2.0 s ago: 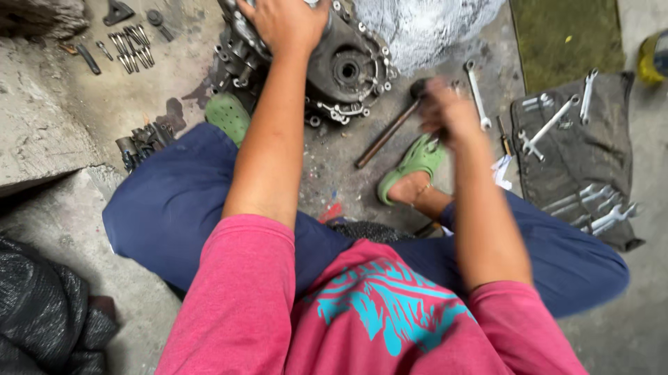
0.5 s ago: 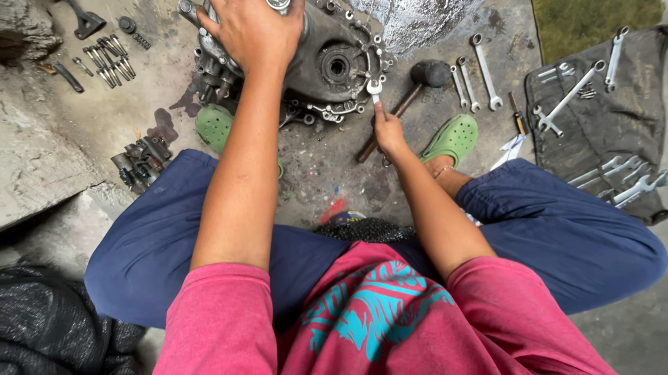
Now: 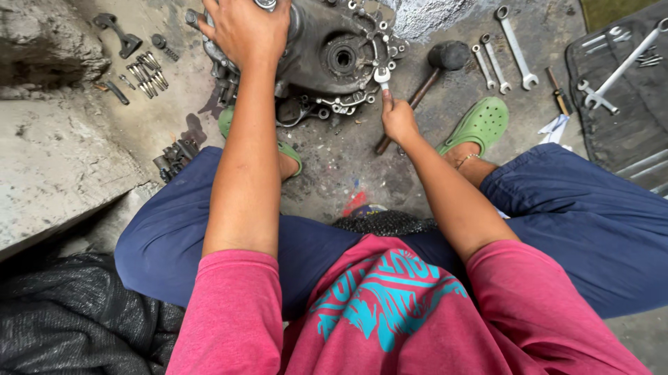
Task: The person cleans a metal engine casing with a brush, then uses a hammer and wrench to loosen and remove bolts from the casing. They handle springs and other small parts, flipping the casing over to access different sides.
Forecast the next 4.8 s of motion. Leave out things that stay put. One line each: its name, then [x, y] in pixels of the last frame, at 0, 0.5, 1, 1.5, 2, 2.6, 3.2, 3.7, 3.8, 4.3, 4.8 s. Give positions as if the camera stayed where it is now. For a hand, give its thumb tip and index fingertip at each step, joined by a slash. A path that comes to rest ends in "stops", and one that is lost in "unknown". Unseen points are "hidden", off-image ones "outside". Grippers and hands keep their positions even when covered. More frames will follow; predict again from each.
grey metal engine casing: [300, 50] [301, 28] [302, 7] [305, 13] [304, 11] [304, 20] stops
large silver combination wrench: [387, 100] [387, 91] [409, 22] [409, 25] [409, 27] [416, 33] outside [425, 29] [423, 30] [423, 35] [418, 33]
right hand: [381, 87]/[385, 111] [380, 77]/[386, 99] [396, 7]/[412, 31] [399, 8]/[412, 33] [400, 15]/[412, 40] [413, 36]/[423, 53] outside [446, 42]/[450, 60] [441, 45]/[446, 59] [436, 45]/[443, 61] [430, 48]/[440, 64]

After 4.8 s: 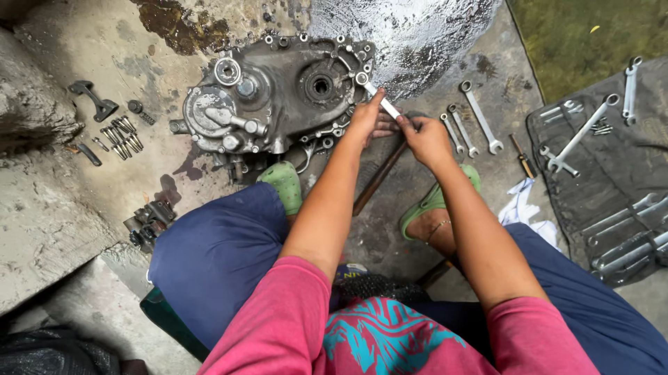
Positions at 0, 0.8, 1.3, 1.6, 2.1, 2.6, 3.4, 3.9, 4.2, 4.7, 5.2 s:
large silver combination wrench: [387, 106] [386, 100] [388, 104] [405, 86] [403, 78] [406, 88] [390, 134] [389, 144] [392, 147] [399, 148] [402, 149]
left hand: [384, 86]/[399, 110] [381, 80]/[390, 106] [392, 88]/[399, 104] [399, 82]/[411, 95] [411, 95]/[409, 64] [411, 94]/[407, 86] [393, 139]/[392, 124] [374, 151]/[369, 136] [390, 153]/[387, 128] [395, 147]/[391, 134] [395, 153]/[394, 145]
right hand: [398, 120]/[409, 132] [394, 110]/[408, 120] [405, 113]/[411, 127] [425, 93]/[436, 102] [419, 79]/[440, 85] [414, 92]/[434, 97] [398, 140]/[411, 147] [399, 155]/[413, 164] [400, 160]/[416, 169] [406, 156]/[424, 165] [373, 171]/[396, 168]

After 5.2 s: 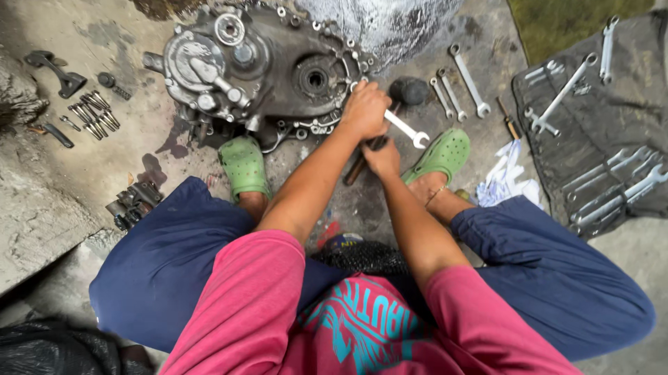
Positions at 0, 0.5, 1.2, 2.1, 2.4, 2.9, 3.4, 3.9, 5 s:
grey metal engine casing: [266, 71] [271, 77] [270, 77] [270, 75] [263, 72] [261, 73] [258, 71] [251, 66] [252, 66]
large silver combination wrench: [391, 117] [398, 117] [401, 114] [402, 108] [402, 103] [400, 97] [400, 91] [399, 70] [395, 51]
black rubber mallet with brown handle: [380, 135] [505, 135] [448, 186] [424, 223] [438, 227] [447, 223] [478, 162] [470, 146] [446, 152]
left hand: [385, 121]/[383, 112] [384, 118]/[381, 110] [396, 102]/[380, 104] [394, 95]/[383, 95] [394, 92]/[381, 93] [395, 85]/[379, 86] [388, 79]/[378, 80] [381, 70]/[380, 69] [373, 59]/[374, 42]
right hand: [362, 141]/[384, 137] [494, 146]/[510, 143] [436, 211]/[441, 199] [420, 219]/[428, 202] [439, 221]/[445, 209] [461, 218]/[469, 211] [466, 195]/[470, 187] [461, 173]/[469, 166] [452, 154]/[450, 147]

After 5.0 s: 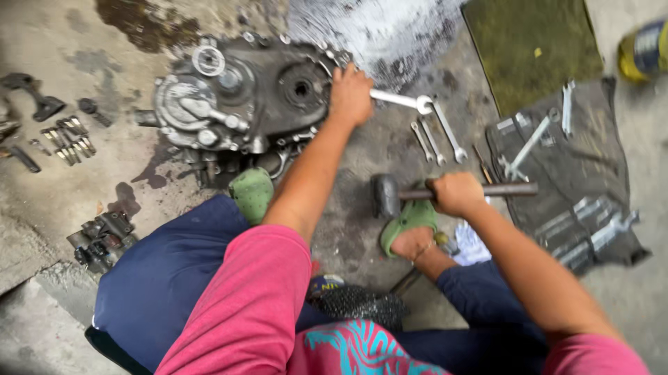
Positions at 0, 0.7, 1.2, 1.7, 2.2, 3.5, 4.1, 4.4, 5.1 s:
grey metal engine casing: [250, 99] [264, 109] stops
large silver combination wrench: [388, 97] [383, 95] [380, 118] [363, 159] [328, 188] [320, 186] [320, 185] [313, 187] [307, 188]
black rubber mallet with brown handle: [433, 193] [492, 116] [463, 134] [449, 186] [411, 172] [381, 192] [418, 228] [406, 247] [350, 257]
left hand: [368, 103]/[369, 88] [390, 125]/[382, 106] [408, 135]/[407, 124] [380, 191]/[384, 174] [341, 186]/[324, 175] [314, 168]/[324, 192] [314, 148]/[316, 155] [318, 154]/[316, 161] [313, 154]/[310, 169]
right hand: [438, 195]/[437, 188] [478, 115]/[489, 119] [453, 133]/[462, 134] [439, 180]/[438, 186] [402, 165]/[399, 174] [378, 184]/[372, 192] [417, 210]/[407, 222] [408, 229]/[398, 243] [366, 237]/[359, 248]

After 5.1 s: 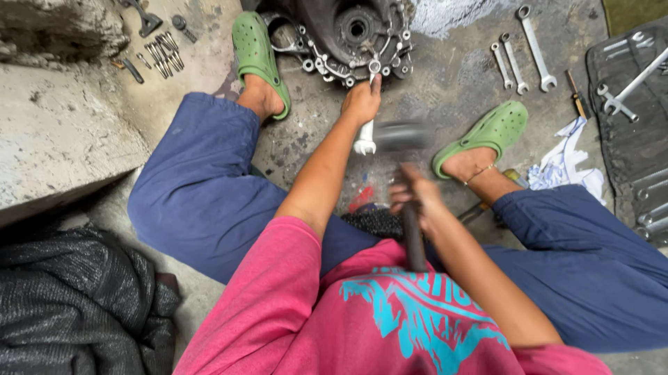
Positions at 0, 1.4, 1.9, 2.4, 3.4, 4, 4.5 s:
large silver combination wrench: [369, 109] [397, 65] [402, 61] [402, 65] [396, 55] [389, 61] [381, 65]
black rubber mallet with brown handle: [407, 182] [433, 82] [460, 76] [469, 114] [432, 149] [482, 139] [504, 142]
left hand: [379, 70]/[374, 91] [398, 53]/[404, 84] [401, 29]/[410, 60] [403, 33]/[407, 67] [408, 21]/[407, 45] [403, 22]/[401, 53] [396, 26]/[393, 56]
right hand: [426, 162]/[417, 174] [442, 46]/[425, 60] [464, 51]/[450, 67] [463, 109]/[456, 117] [452, 127]/[444, 144] [480, 127]/[466, 139] [485, 129]/[472, 143]

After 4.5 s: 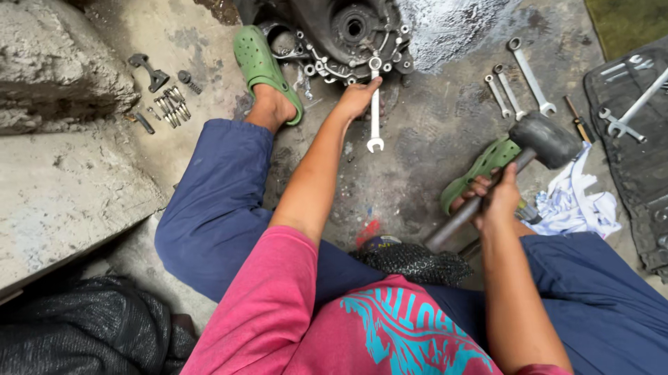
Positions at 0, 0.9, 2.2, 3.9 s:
grey metal engine casing: [330, 26] [330, 26] [330, 26] outside
large silver combination wrench: [375, 105] [354, 115] [432, 59] outside
black rubber mallet with brown handle: [501, 177] [452, 181] [499, 139] [441, 113]
left hand: [385, 70]/[385, 96] [370, 75]/[376, 105] [421, 39]/[436, 63] outside
right hand: [482, 162]/[470, 175] [442, 167]/[429, 175] [491, 124]/[496, 133] outside

